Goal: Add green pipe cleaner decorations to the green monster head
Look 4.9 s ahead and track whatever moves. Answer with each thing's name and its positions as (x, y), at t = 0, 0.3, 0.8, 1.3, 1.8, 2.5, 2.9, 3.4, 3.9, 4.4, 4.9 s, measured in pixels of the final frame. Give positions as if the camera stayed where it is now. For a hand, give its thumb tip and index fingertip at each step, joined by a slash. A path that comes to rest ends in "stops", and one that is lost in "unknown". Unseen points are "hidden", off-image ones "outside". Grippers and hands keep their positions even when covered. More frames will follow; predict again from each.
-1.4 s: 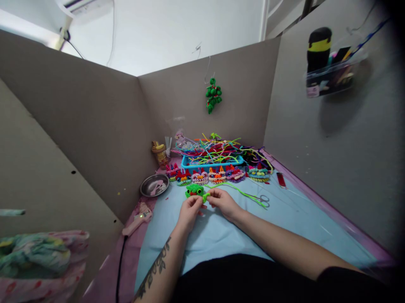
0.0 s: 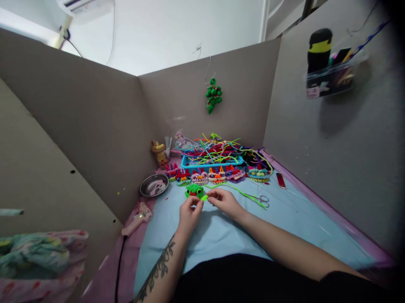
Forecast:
right hand: (208, 199)/(207, 196) (209, 200)/(206, 196) (209, 200)/(206, 200) (209, 199)/(207, 198) (210, 198)/(207, 198) (210, 198)/(207, 198) (211, 197)/(207, 197) (213, 192)/(210, 194) (209, 198)/(212, 201) (208, 200)/(211, 203) (210, 199)/(207, 201)

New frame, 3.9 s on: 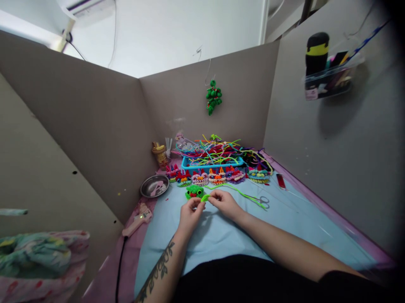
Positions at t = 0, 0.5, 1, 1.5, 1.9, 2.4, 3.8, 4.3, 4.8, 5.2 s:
right hand: (209, 198)/(212, 202) (208, 200)/(212, 204) (210, 200)/(208, 201) (207, 204)/(204, 198) (203, 203)/(203, 201) (205, 201)/(206, 202) (208, 204)/(209, 206) (207, 201)/(208, 199) stops

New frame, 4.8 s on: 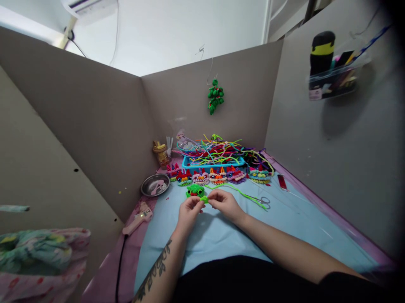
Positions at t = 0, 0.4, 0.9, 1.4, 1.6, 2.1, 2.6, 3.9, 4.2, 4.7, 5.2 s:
right hand: (208, 201)/(209, 200) (209, 201)/(208, 201) (213, 205)/(205, 205) (213, 206)/(205, 205) (212, 205)/(207, 205) (208, 207)/(207, 206) (209, 206)/(209, 208) (210, 203)/(211, 205) stops

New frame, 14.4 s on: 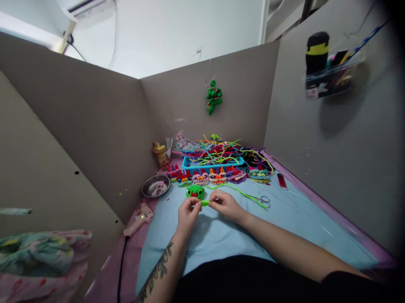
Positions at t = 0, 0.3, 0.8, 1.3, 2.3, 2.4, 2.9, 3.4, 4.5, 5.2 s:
right hand: (209, 204)/(211, 206) (209, 206)/(208, 203) (209, 203)/(210, 201) (208, 203)/(209, 201) (213, 197)/(216, 200) (213, 198)/(216, 201) (214, 202)/(211, 202) (224, 190)/(223, 191) (210, 203)/(207, 201) (208, 199)/(207, 201)

